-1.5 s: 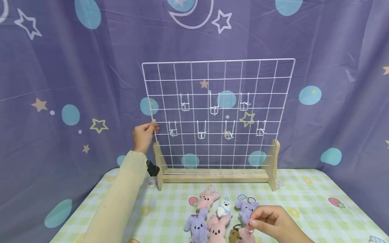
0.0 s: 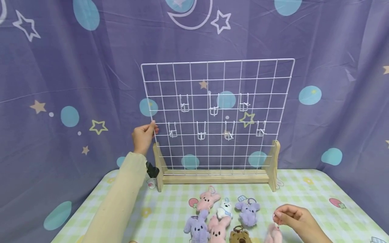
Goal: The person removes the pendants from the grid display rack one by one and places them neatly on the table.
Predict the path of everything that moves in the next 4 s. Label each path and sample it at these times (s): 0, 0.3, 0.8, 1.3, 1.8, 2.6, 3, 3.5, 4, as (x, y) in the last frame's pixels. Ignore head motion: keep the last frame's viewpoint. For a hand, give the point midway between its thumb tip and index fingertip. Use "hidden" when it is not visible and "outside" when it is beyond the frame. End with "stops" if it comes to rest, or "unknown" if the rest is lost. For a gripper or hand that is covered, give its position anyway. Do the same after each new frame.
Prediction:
pink plush bunny pendant: (274, 236) (275, 236) (283, 240) (276, 235) (272, 230) (265, 225) stops
right hand: (272, 213) (274, 215) (276, 220) (271, 205) (267, 196) (261, 196) stops

